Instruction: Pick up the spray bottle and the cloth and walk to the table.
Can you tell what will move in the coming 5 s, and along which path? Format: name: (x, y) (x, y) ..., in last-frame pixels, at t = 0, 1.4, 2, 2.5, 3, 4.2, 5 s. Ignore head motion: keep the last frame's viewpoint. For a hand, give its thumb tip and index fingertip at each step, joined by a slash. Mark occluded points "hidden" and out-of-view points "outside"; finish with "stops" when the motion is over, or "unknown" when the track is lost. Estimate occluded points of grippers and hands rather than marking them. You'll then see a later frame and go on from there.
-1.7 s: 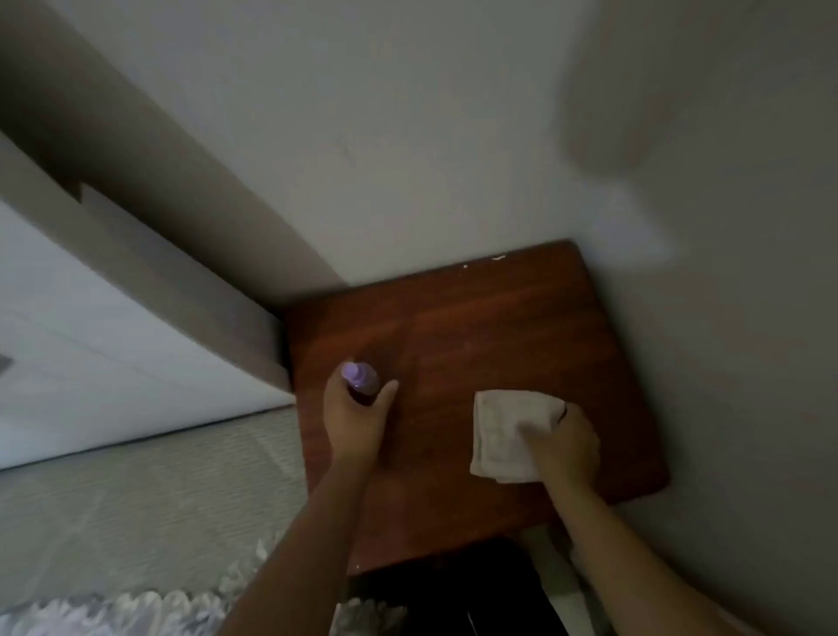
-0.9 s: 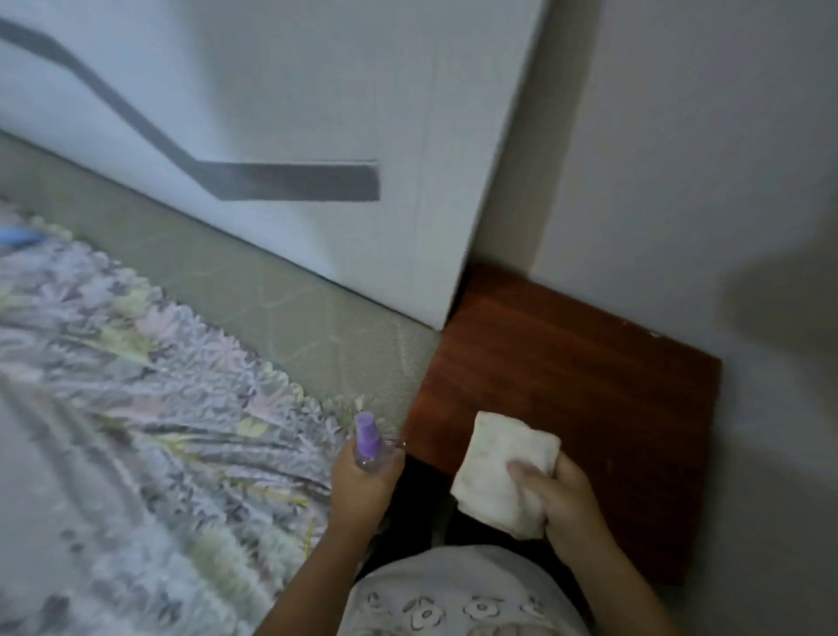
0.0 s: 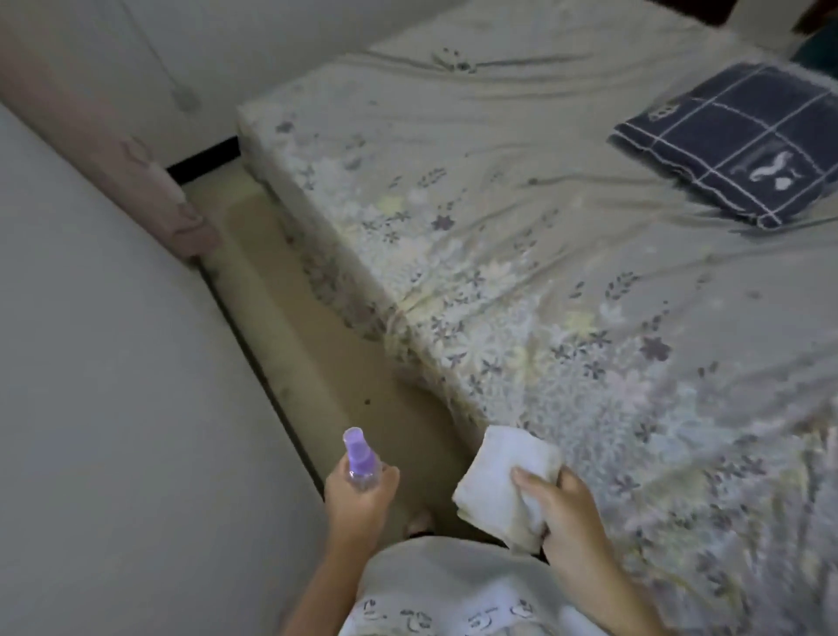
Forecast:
clear spray bottle with purple nozzle: (361, 463) (123, 96) (110, 1) outside outside outside outside
white cloth: (507, 485) (193, 75) outside outside outside outside outside
small clear bottle cap: (354, 438) (117, 88) outside outside outside outside outside
left hand: (395, 471)/(378, 483) (141, 104)/(125, 93) (128, 5)/(118, 3) outside outside outside outside
right hand: (510, 473)/(513, 466) (191, 67)/(195, 67) outside outside outside outside outside

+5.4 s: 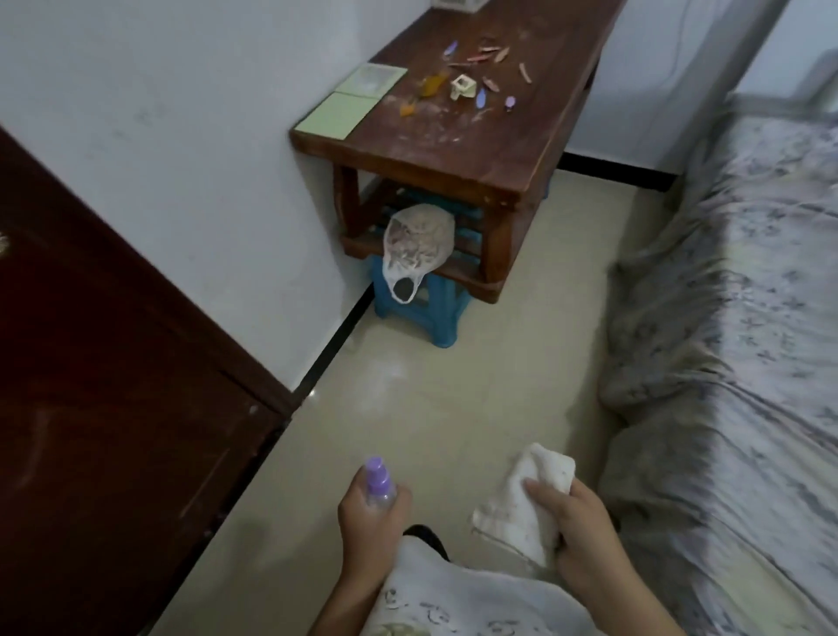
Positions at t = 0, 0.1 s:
clear spray bottle with purple nozzle: (378, 486) (402, 419)
white cloth: (525, 505) (535, 443)
small clear bottle cap: (375, 467) (399, 402)
left hand: (398, 480)/(387, 496) (417, 422)/(414, 424)
right hand: (520, 482)/(516, 461) (534, 433)/(532, 418)

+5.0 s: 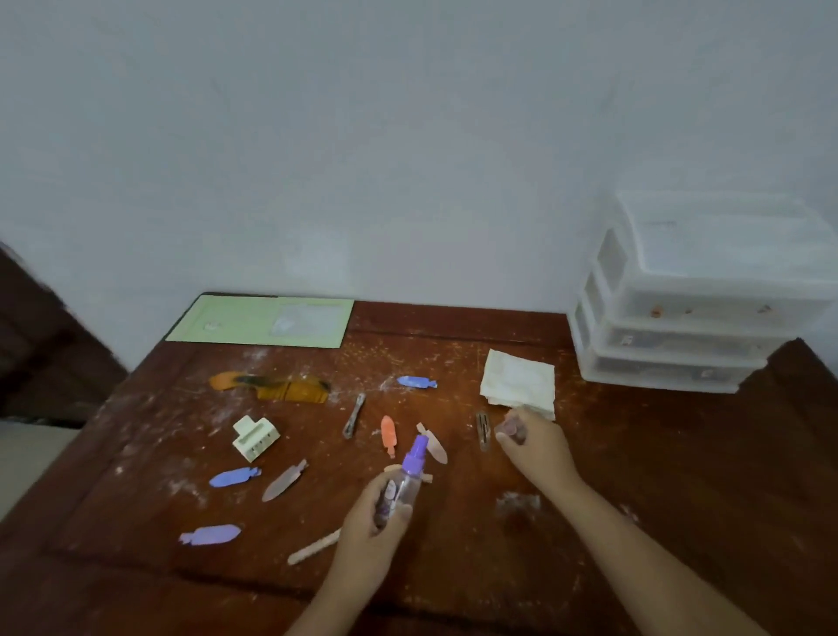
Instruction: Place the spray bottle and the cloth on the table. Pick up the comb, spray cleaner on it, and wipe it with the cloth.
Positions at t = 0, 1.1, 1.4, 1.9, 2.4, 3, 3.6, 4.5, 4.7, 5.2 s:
clear spray bottle with purple nozzle: (405, 485) (402, 429) (496, 440) (549, 495) (597, 553) (432, 480) (389, 449) (515, 523) (493, 510) (512, 449)
amber comb: (271, 387) (271, 387) (271, 387) (271, 387) (271, 387) (271, 387) (264, 367) (430, 522) (437, 525) (439, 528)
small clear bottle cap: (512, 428) (469, 345) stops
left hand: (411, 503)/(417, 475) (417, 461)/(416, 421) (510, 471)/(496, 418) (531, 521)/(534, 488) (444, 510)/(449, 486) (266, 399)/(257, 379) (254, 383)/(252, 377) (437, 536)/(441, 489) (443, 538)/(444, 485) (439, 545)/(447, 489)
right hand: (501, 430)/(500, 434) (445, 386)/(438, 376) (511, 423)/(505, 425) (571, 464)/(586, 424) (574, 497)/(588, 461) (413, 478)/(429, 430) (382, 454)/(399, 411) (484, 519)/(487, 432) (479, 492)/(474, 422) (499, 437)/(498, 381)

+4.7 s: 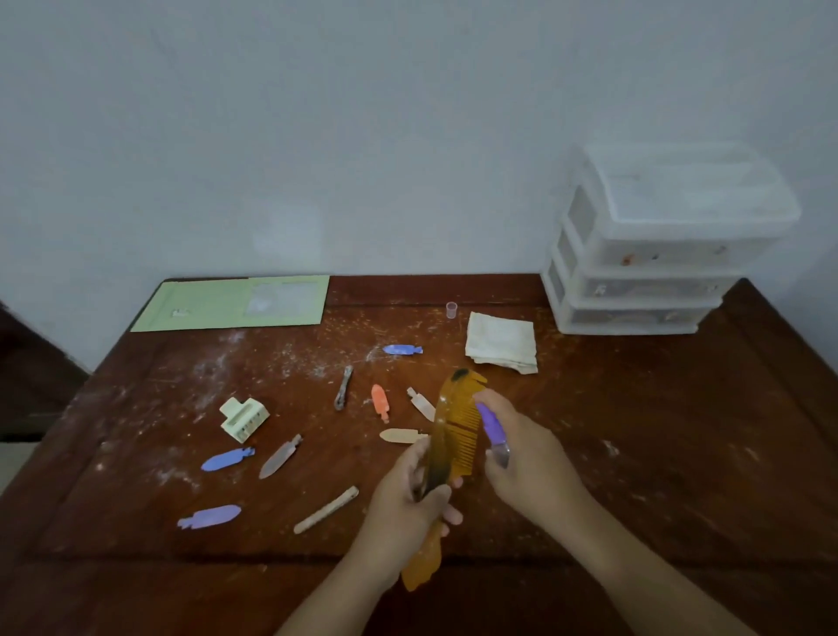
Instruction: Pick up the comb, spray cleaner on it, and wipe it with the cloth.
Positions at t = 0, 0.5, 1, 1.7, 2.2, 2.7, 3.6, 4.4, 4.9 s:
clear spray bottle with purple nozzle: (499, 446) (509, 388) (507, 411) (522, 443) (468, 394) (466, 404) (499, 437) (493, 452) (493, 452)
white cloth: (501, 342) (501, 342) (501, 342) (501, 342) (501, 342) (501, 342) (501, 342) (492, 336) (483, 335)
amber comb: (445, 469) (448, 468) (437, 435) (425, 444) (422, 465) (399, 449) (382, 463) (363, 431) (365, 425)
left hand: (449, 483)/(445, 436) (447, 489)/(450, 437) (442, 456)/(438, 404) (429, 448)/(421, 420) (438, 482)/(424, 428) (390, 429)/(402, 412) (391, 477)/(376, 432) (388, 434)/(361, 410) (385, 434)/(363, 405)
right hand: (480, 438)/(469, 373) (494, 385)/(490, 332) (483, 409)/(476, 347) (489, 443)/(491, 374) (463, 395)/(449, 345) (445, 400)/(433, 347) (471, 440)/(486, 413) (491, 339)/(503, 330) (489, 332)/(493, 317)

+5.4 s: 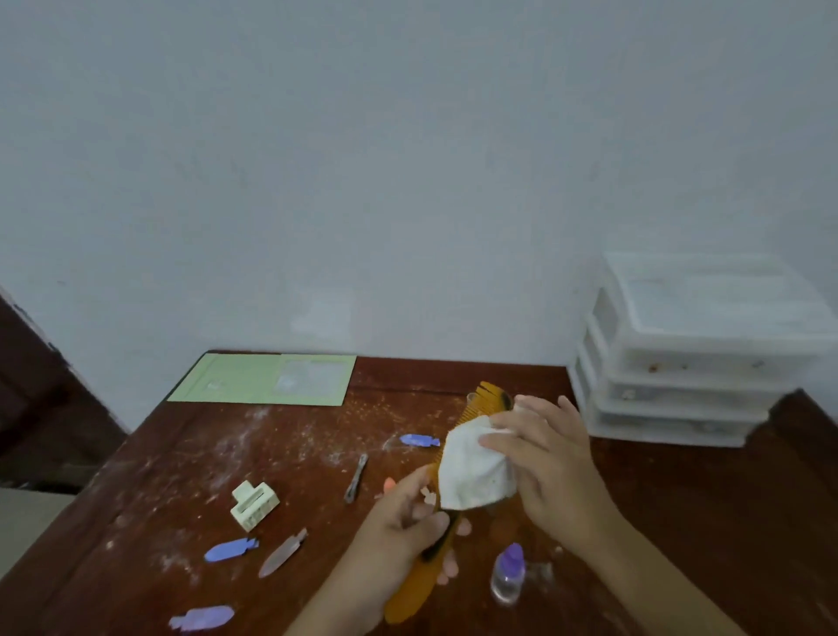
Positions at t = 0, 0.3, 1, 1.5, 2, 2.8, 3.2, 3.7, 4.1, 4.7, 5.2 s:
white cloth: (475, 464) (501, 486) (506, 555) (511, 552) (540, 534) (538, 532) (562, 497) (498, 552) (517, 547) (525, 580) (531, 557)
amber comb: (443, 518) (471, 542) (463, 549) (469, 585) (478, 563) (473, 558) (467, 563) (462, 563) (466, 576) (491, 635) (461, 549)
left hand: (464, 519)/(467, 476) (485, 546)/(502, 478) (479, 577)/(497, 529) (460, 602)/(496, 562) (468, 599)/(504, 562) (458, 598)/(491, 545) (451, 606)/(480, 544) (460, 599)/(485, 544) (442, 583)/(480, 555) outside (444, 571)/(470, 521)
right hand: (518, 455)/(481, 435) (491, 475)/(504, 434) (510, 517)/(498, 497) (515, 507)/(503, 493) (543, 491)/(532, 475) (544, 501)/(529, 483) (578, 457)/(569, 434) (509, 526)/(494, 512) (531, 523)/(518, 516) (536, 545)/(514, 526) (550, 518)/(531, 500)

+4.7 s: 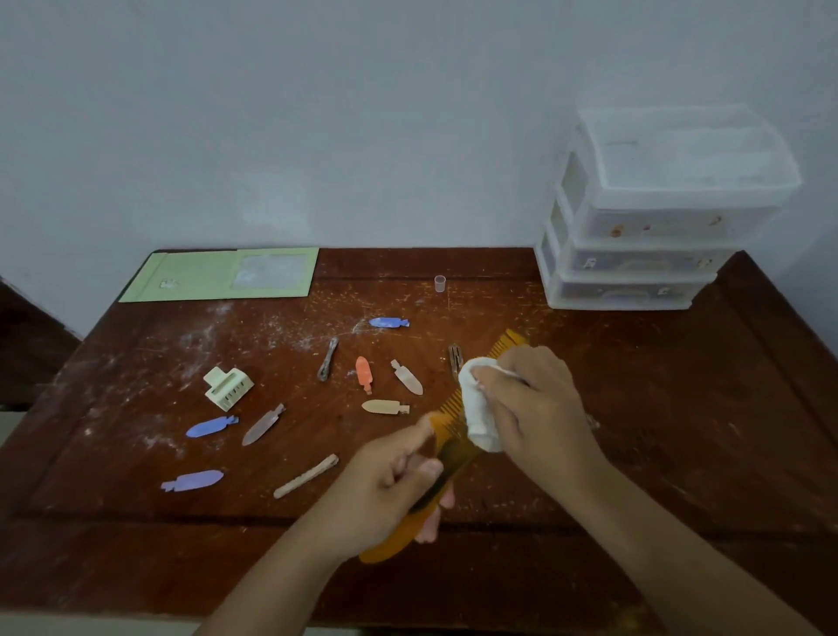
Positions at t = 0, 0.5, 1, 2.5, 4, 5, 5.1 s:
white cloth: (482, 403) (489, 385) (465, 362) (506, 365) (515, 363) (412, 353) (413, 374)
amber comb: (450, 447) (424, 386) (436, 401) (401, 392) (413, 363) (375, 358) (384, 381)
left hand: (439, 451)/(465, 452) (409, 407)/(432, 362) (431, 415)/(455, 392) (414, 412)/(422, 381) (376, 392)/(403, 338) (381, 351)/(388, 315) (393, 359)/(405, 331)
right hand: (493, 379)/(474, 366) (507, 355)/(490, 344) (477, 328)/(463, 318) (517, 332)/(504, 318) (487, 327)/(477, 340) (401, 346)/(393, 331) (398, 343)/(382, 335)

